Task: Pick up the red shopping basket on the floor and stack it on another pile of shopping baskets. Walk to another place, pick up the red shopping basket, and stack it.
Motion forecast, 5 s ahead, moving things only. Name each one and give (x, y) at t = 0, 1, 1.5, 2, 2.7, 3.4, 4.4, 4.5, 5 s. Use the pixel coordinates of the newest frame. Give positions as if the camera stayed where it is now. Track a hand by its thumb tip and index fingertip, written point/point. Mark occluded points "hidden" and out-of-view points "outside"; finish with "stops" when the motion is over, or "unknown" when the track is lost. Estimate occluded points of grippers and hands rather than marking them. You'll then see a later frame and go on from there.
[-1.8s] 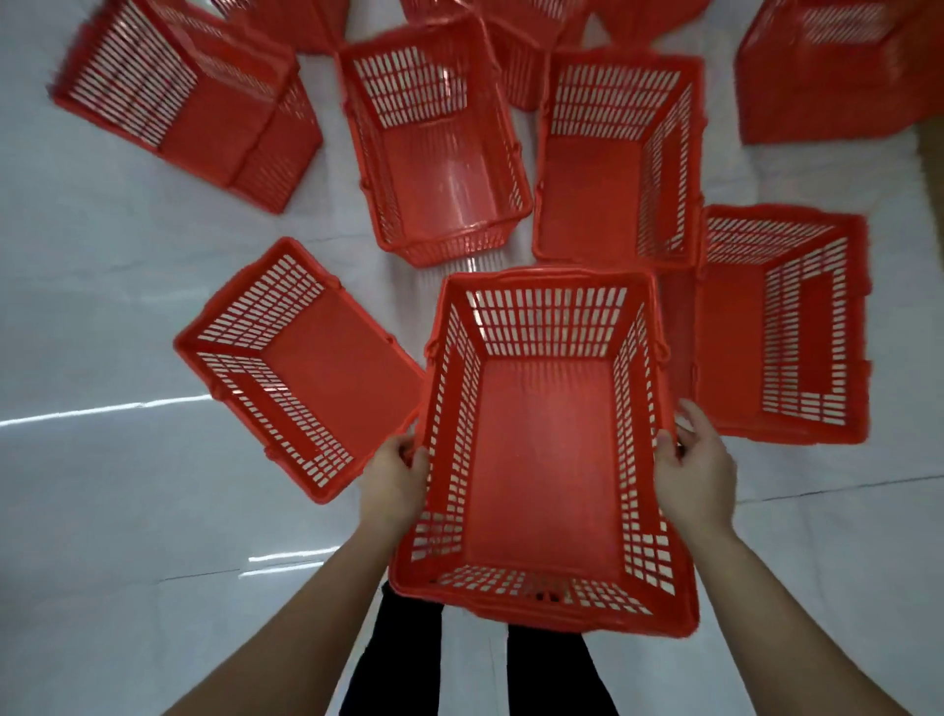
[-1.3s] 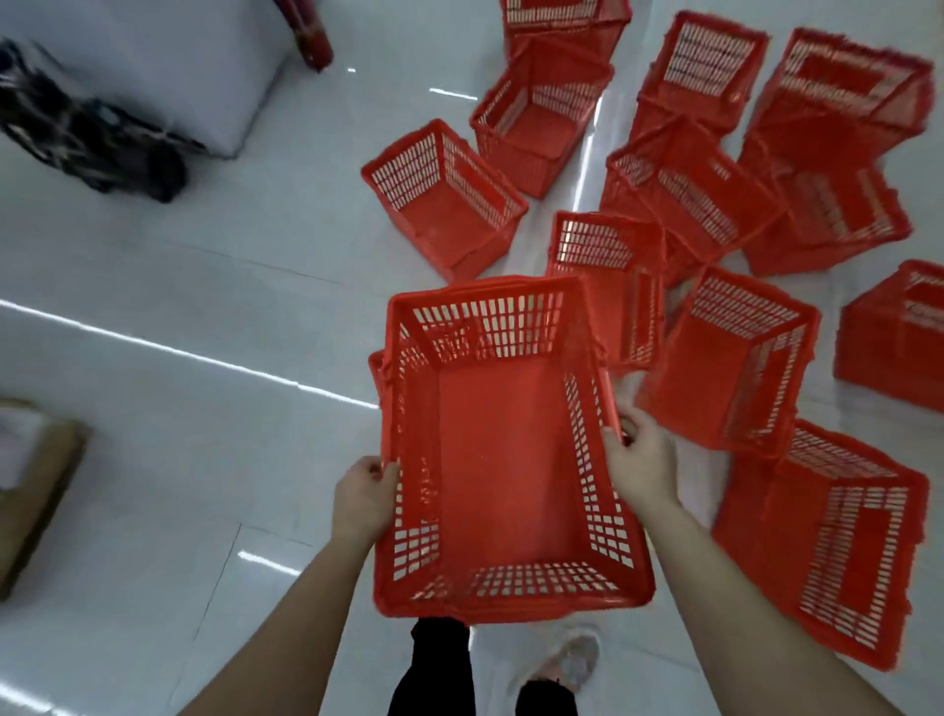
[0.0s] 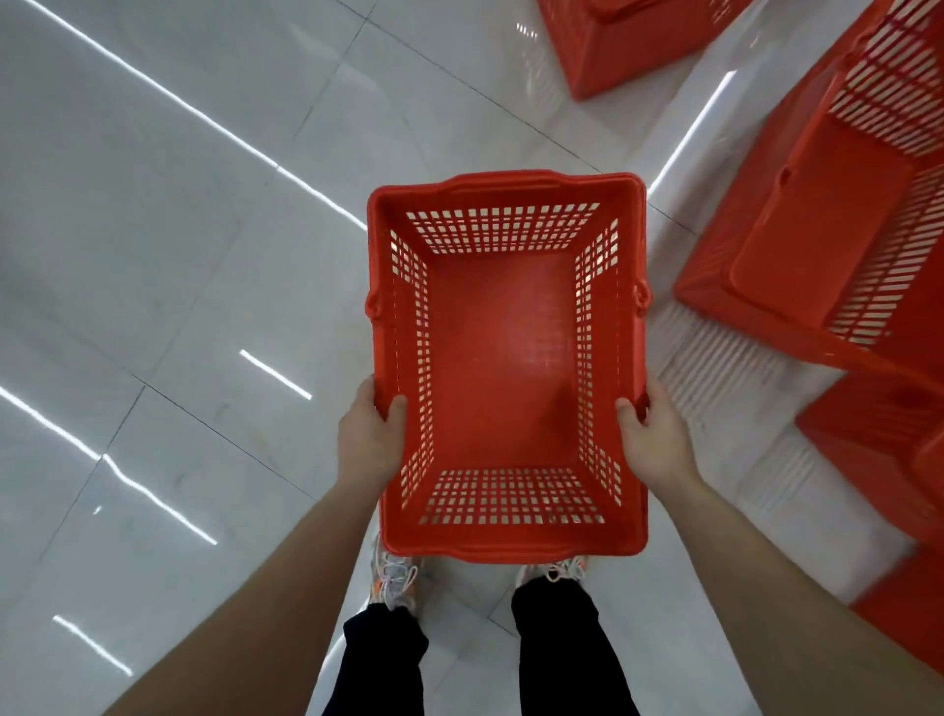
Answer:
red plastic shopping basket: (507, 366) hidden outside outside outside stops

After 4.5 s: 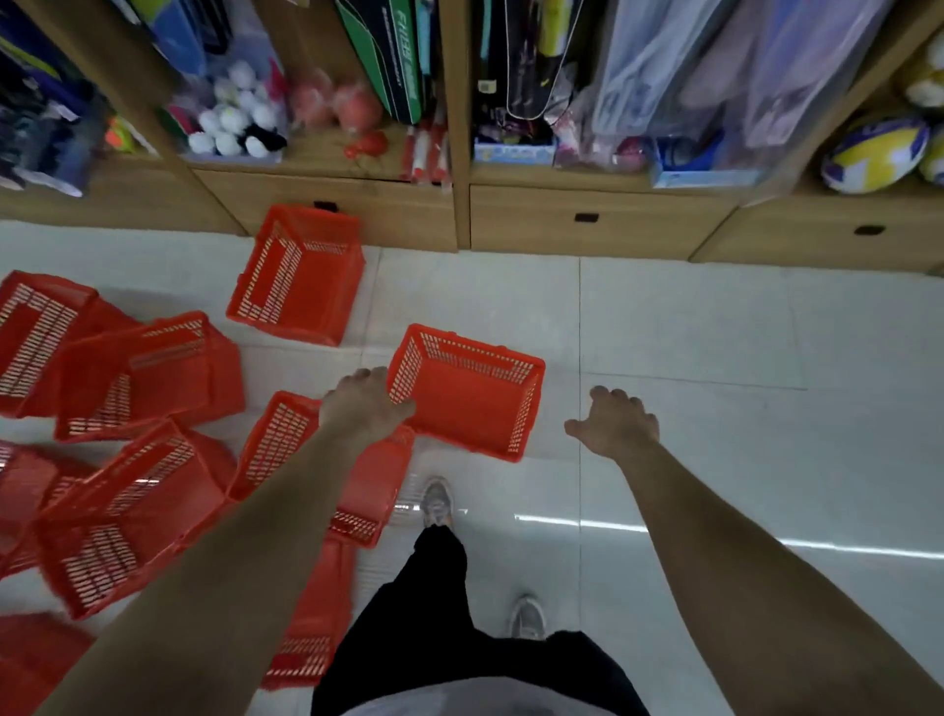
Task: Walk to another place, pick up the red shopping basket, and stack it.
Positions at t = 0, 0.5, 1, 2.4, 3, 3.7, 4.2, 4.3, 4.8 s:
red plastic shopping basket: (466, 391) (466, 391) (461, 378) outside outside outside outside outside outside
left hand: (415, 401)/(382, 375) (405, 369)/(379, 352) (388, 367)/(383, 360) outside outside outside outside outside outside
right hand: (566, 422)/(594, 396) (506, 393)/(523, 389) (520, 383)/(537, 374) outside outside outside outside outside outside

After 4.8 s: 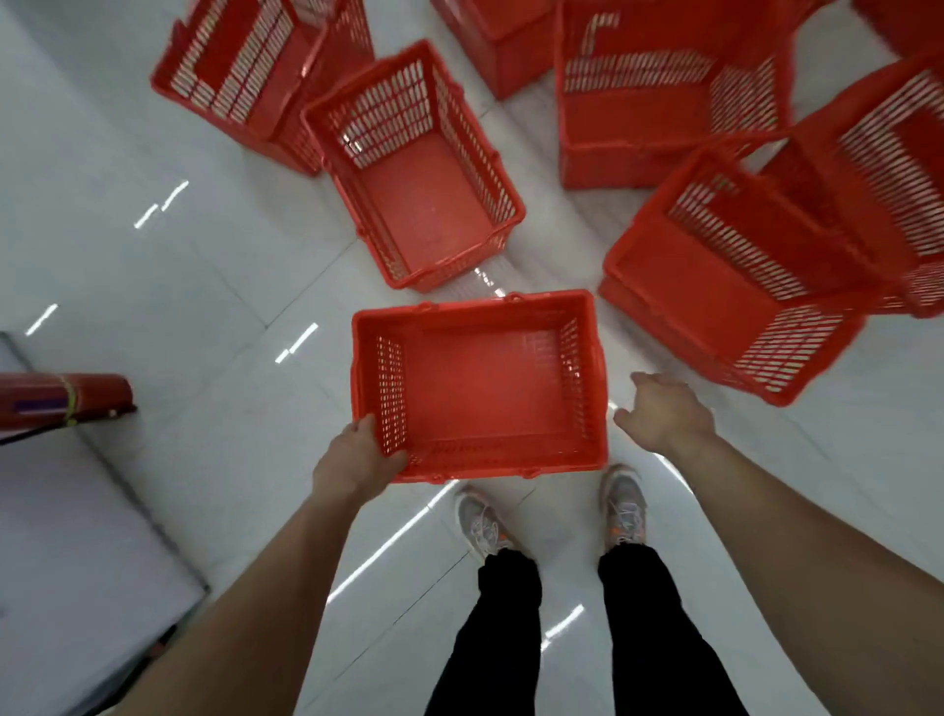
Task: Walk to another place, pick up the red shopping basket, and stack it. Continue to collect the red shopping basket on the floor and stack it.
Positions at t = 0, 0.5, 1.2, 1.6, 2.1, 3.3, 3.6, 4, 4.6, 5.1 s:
left hand: (406, 452)/(377, 427) outside unknown
right hand: (615, 409)/(634, 377) outside unknown

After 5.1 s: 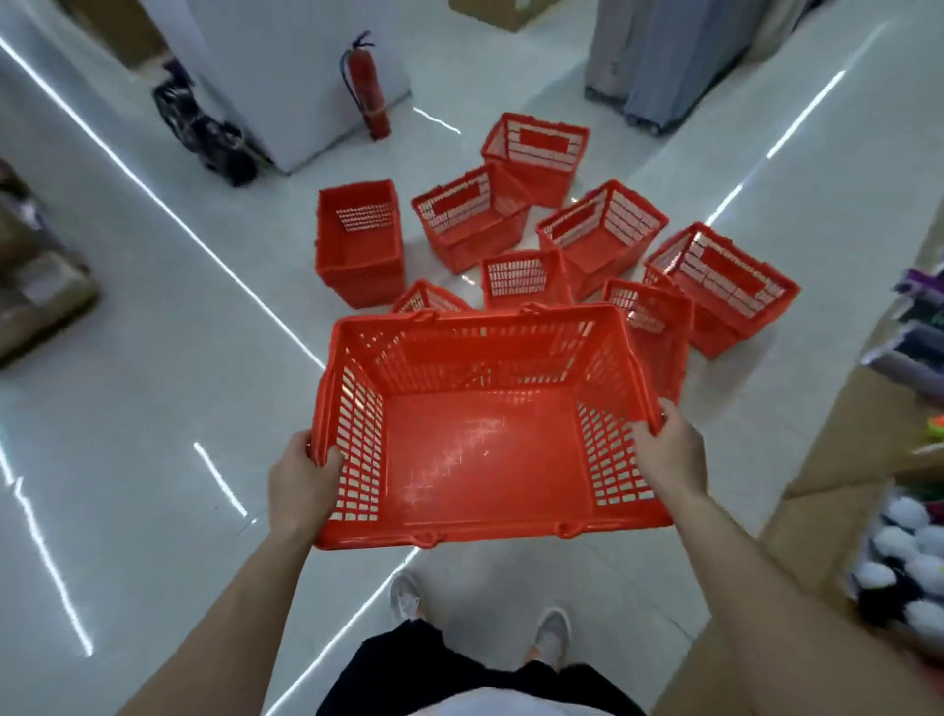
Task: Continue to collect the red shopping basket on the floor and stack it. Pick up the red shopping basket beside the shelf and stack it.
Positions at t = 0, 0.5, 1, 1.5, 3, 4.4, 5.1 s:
red plastic shopping basket: (490, 425) (246, 400) (182, 320) (188, 239) (368, 247) (391, 284) (391, 284)
left hand: (333, 445)/(319, 435) outside outside outside (319, 127)/(323, 125) (232, 130)/(264, 135) (258, 216)/(293, 221)
right hand: (637, 424)/(642, 408) (313, 346)/(322, 332) (206, 257)/(214, 250) (185, 174)/(202, 172) (334, 199)/(345, 206) (165, 186)/(174, 212) (148, 317)/(153, 349)

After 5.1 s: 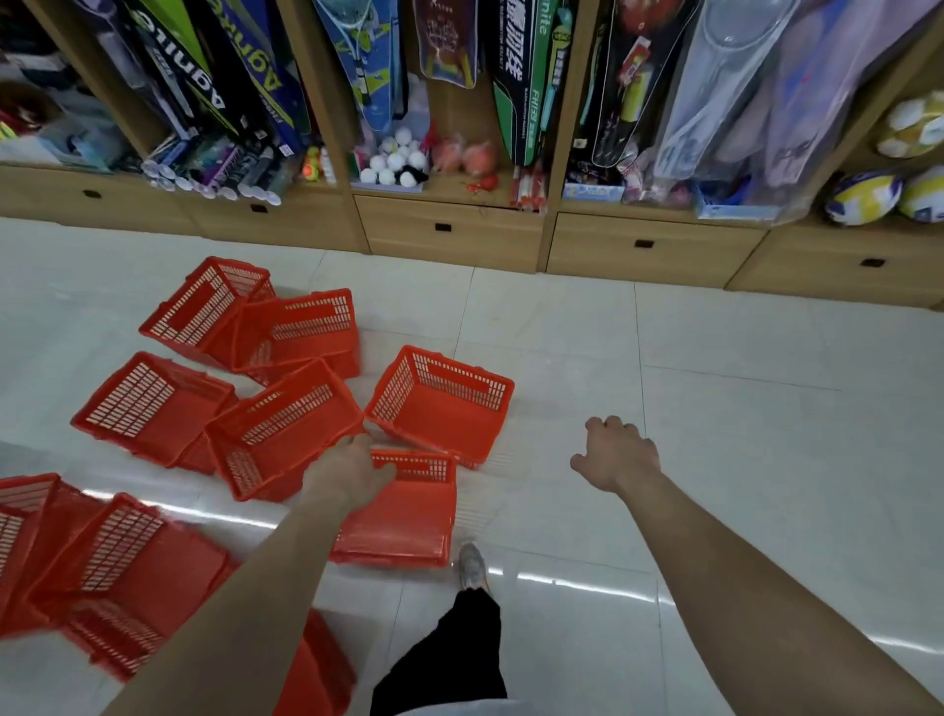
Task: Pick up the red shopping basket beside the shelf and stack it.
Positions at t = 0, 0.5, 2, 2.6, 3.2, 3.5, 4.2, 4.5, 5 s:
red plastic shopping basket: (440, 404) (440, 404) (471, 389) (462, 324) (396, 419) (359, 577) outside outside outside
left hand: (392, 463)/(371, 446) (421, 323)/(400, 325) (413, 394)/(406, 391) (382, 354)/(370, 346) (387, 563)/(356, 593) outside outside outside outside
right hand: (577, 456)/(594, 432) (546, 317)/(557, 305) (522, 367)/(527, 359) (515, 278)/(516, 276) (384, 302)/(370, 301) (297, 428)/(286, 430) (133, 669)/(131, 656) (153, 658)/(156, 643) (222, 661)/(226, 636)

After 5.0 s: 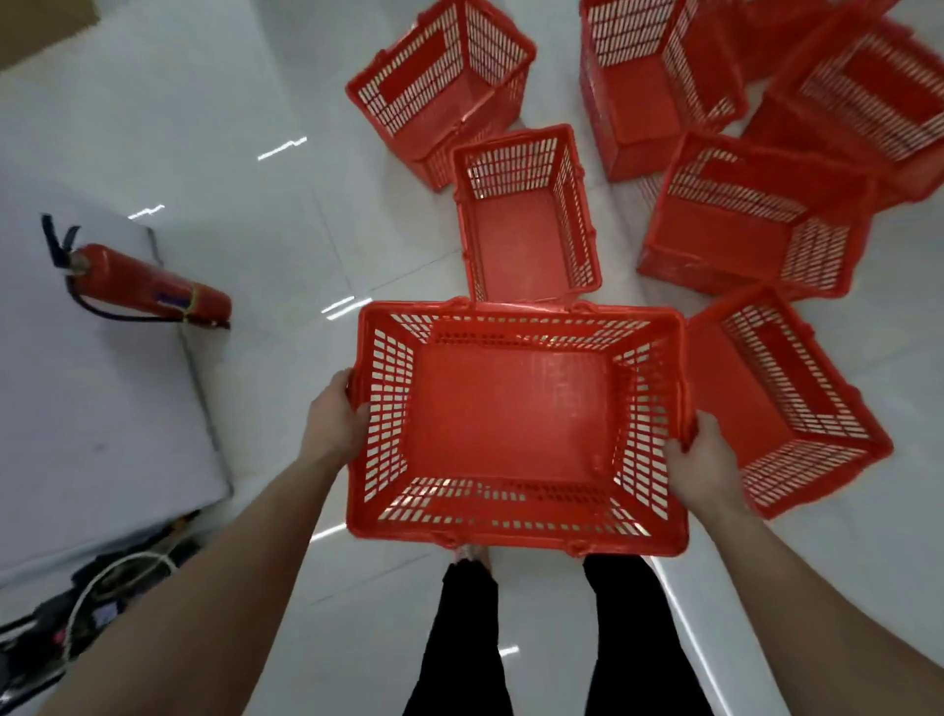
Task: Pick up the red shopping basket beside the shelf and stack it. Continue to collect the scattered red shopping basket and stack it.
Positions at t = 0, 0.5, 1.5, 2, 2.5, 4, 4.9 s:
red plastic shopping basket: (518, 427) (514, 424) (700, 515) stops
red plastic shopping basket: (858, 106) (858, 106) (858, 106) (858, 106) (858, 106) (858, 106) outside
left hand: (382, 391)/(359, 371) (426, 388)/(408, 362) outside outside outside (924, 64)/(886, 89) outside
right hand: (670, 442)/(678, 418) (607, 468)/(634, 443) outside outside outside outside outside

